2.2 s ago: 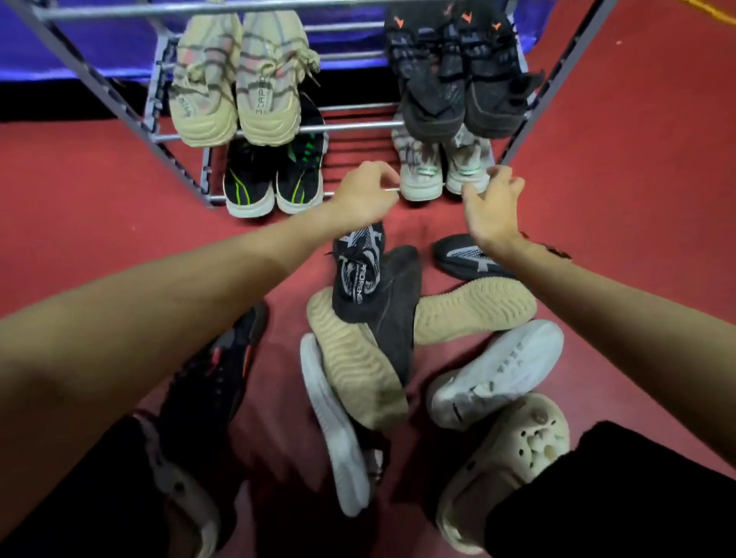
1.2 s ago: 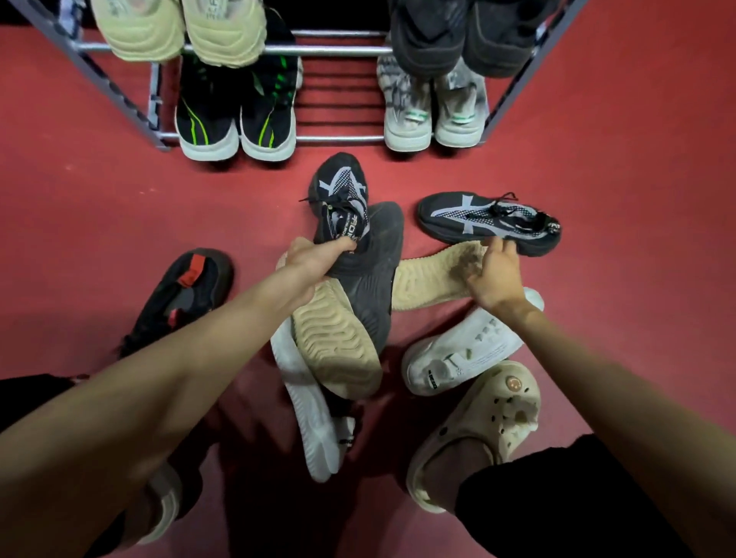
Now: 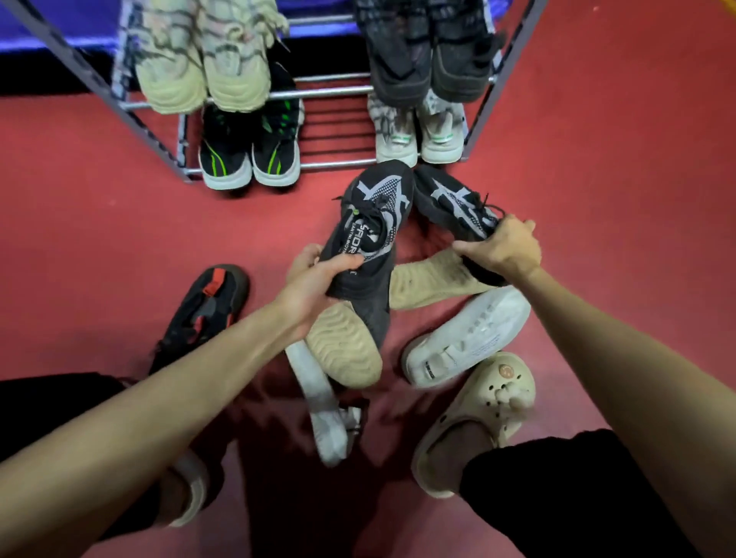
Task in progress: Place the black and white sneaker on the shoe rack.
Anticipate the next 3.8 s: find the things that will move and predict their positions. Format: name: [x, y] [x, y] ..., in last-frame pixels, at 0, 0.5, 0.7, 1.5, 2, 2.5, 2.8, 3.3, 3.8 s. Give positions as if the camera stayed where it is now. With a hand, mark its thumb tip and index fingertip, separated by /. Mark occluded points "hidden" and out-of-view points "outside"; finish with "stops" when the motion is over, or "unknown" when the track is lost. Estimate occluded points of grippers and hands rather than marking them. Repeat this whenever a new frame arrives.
black and white sneaker: [368, 228] [200, 207] [51, 117] outside outside outside outside stops
black and white sneaker: [462, 216] [363, 262] [282, 146] outside outside outside outside stops
left hand: [362, 260]/[344, 255] [187, 236]/[211, 220] [42, 161]/[99, 152] outside outside outside outside [249, 261]/[245, 249] [334, 369]/[292, 360]
right hand: [450, 243]/[492, 236] [383, 221]/[431, 241] [322, 150]/[372, 157] outside outside outside outside [318, 241]/[340, 222] [370, 364]/[372, 348]

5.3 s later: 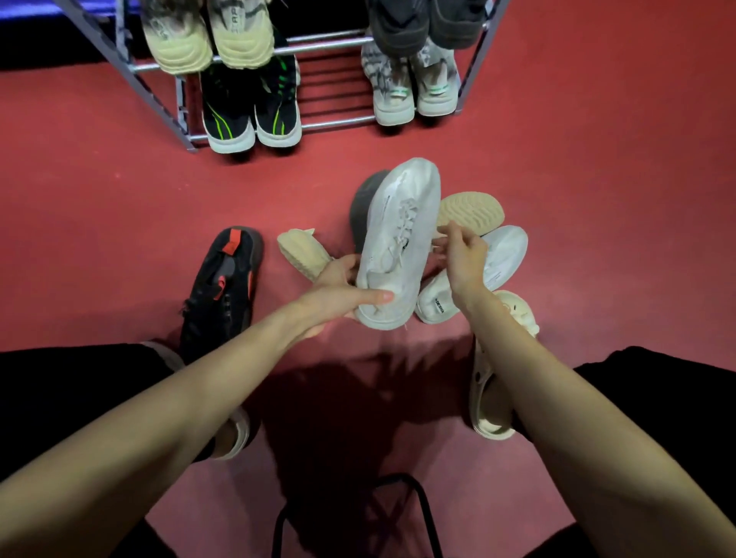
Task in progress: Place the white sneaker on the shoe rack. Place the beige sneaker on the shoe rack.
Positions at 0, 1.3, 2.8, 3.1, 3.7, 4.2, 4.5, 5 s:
white sneaker: [398, 242] [362, 189] outside outside outside hidden hidden hidden
white sneaker: [481, 272] [510, 200] outside outside outside hidden hidden hidden
beige sneaker: [306, 253] [306, 253] [306, 253] [306, 253] [306, 253] [306, 253] [310, 256] [271, 259]
left hand: [393, 298]/[381, 267] [357, 242]/[352, 209] outside outside outside [317, 220]/[319, 207] [295, 274]/[301, 245] [253, 227]/[238, 240]
right hand: [447, 226]/[432, 234] [468, 198]/[523, 231] outside outside outside [374, 236]/[389, 218] [335, 314]/[341, 272] [333, 306]/[318, 270]

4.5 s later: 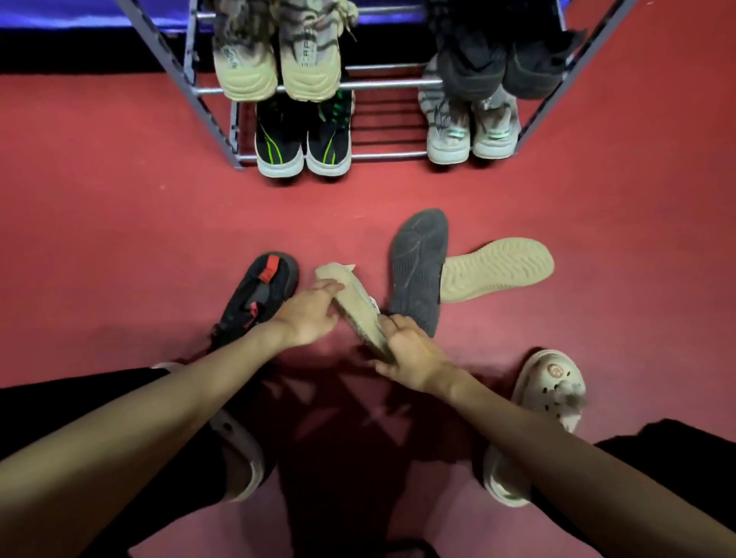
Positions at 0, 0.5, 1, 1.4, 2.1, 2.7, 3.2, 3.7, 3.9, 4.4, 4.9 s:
beige sneaker: [358, 306] [332, 307] [391, 290] [387, 266] [363, 250] [303, 252] [299, 254] [281, 235] [246, 143] outside hidden
beige sneaker: [497, 268] [497, 268] [497, 268] [497, 268] [486, 227] [395, 272] [392, 288] [425, 260] [486, 182] outside outside
left hand: [334, 314]/[342, 283] [298, 263]/[278, 271] [344, 314]/[351, 306] [353, 299]/[341, 285] [334, 291]/[323, 276] [283, 296]/[266, 286] [284, 300]/[279, 294] [266, 294]/[288, 264] [230, 249]/[267, 197] outside outside
right hand: [371, 361]/[380, 315] [372, 357]/[359, 315] [444, 292]/[441, 268] [463, 281]/[469, 293] [472, 272]/[496, 259] [391, 313]/[407, 293] [386, 316]/[428, 307] [443, 261]/[426, 265] [520, 166]/[500, 211] outside outside

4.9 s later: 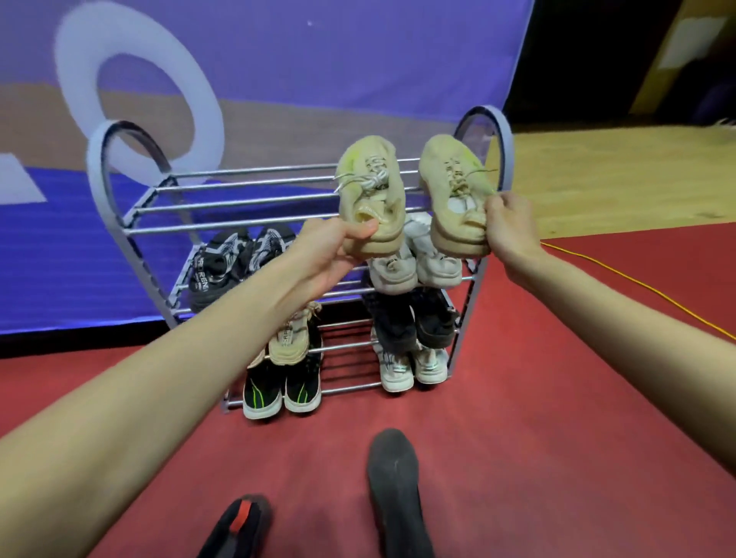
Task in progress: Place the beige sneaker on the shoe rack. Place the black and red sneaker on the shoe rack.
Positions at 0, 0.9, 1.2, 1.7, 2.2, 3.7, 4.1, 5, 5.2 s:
beige sneaker: [370, 196] [394, 172] [396, 174] [391, 171] stops
beige sneaker: [457, 194] [446, 172] stops
black and red sneaker: [237, 529] [237, 529] [237, 529] [237, 529] [237, 529] [280, 552] [282, 553] [287, 548] [287, 549]
black and red sneaker: [397, 492] [397, 492] [397, 492] [397, 492] [397, 492] [397, 492] [397, 490] [399, 515] [396, 513]
left hand: [378, 232]/[378, 228] [407, 181]/[396, 185] [411, 174]/[404, 186] [380, 208]/[387, 209] [281, 422]/[292, 423] outside/[307, 550] outside/[316, 545] outside outside
right hand: [492, 202]/[479, 212] [454, 167]/[459, 166] [450, 206]/[467, 165] [443, 262]/[461, 216] [361, 457]/[365, 417] outside/[349, 552] outside/[414, 520] outside outside/[404, 553]

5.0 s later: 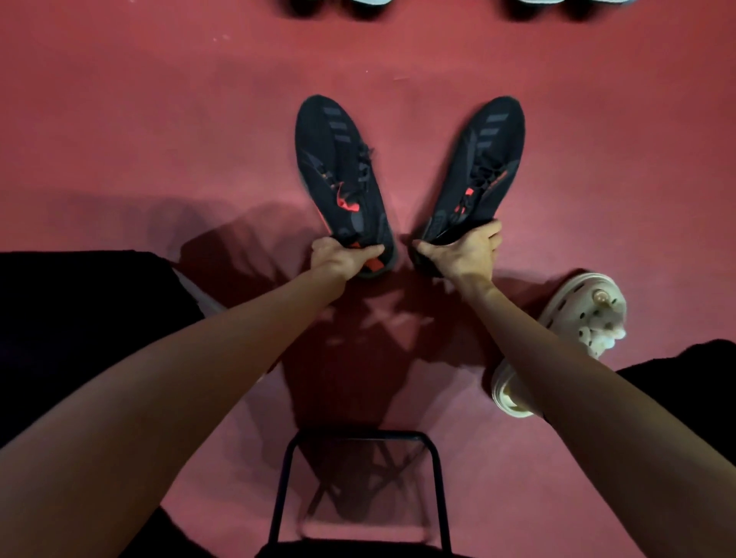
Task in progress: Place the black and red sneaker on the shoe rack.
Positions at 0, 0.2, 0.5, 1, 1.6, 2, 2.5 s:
black and red sneaker: [343, 184] [346, 184] [334, 163] hidden hidden hidden hidden
black and red sneaker: [474, 184] [474, 182] [484, 162] outside hidden hidden hidden
left hand: [386, 244]/[350, 248] [386, 235]/[367, 242] [361, 191]/[350, 194] outside unknown
right hand: [411, 241]/[478, 227] [416, 229]/[475, 220] [477, 172]/[482, 181] outside unknown

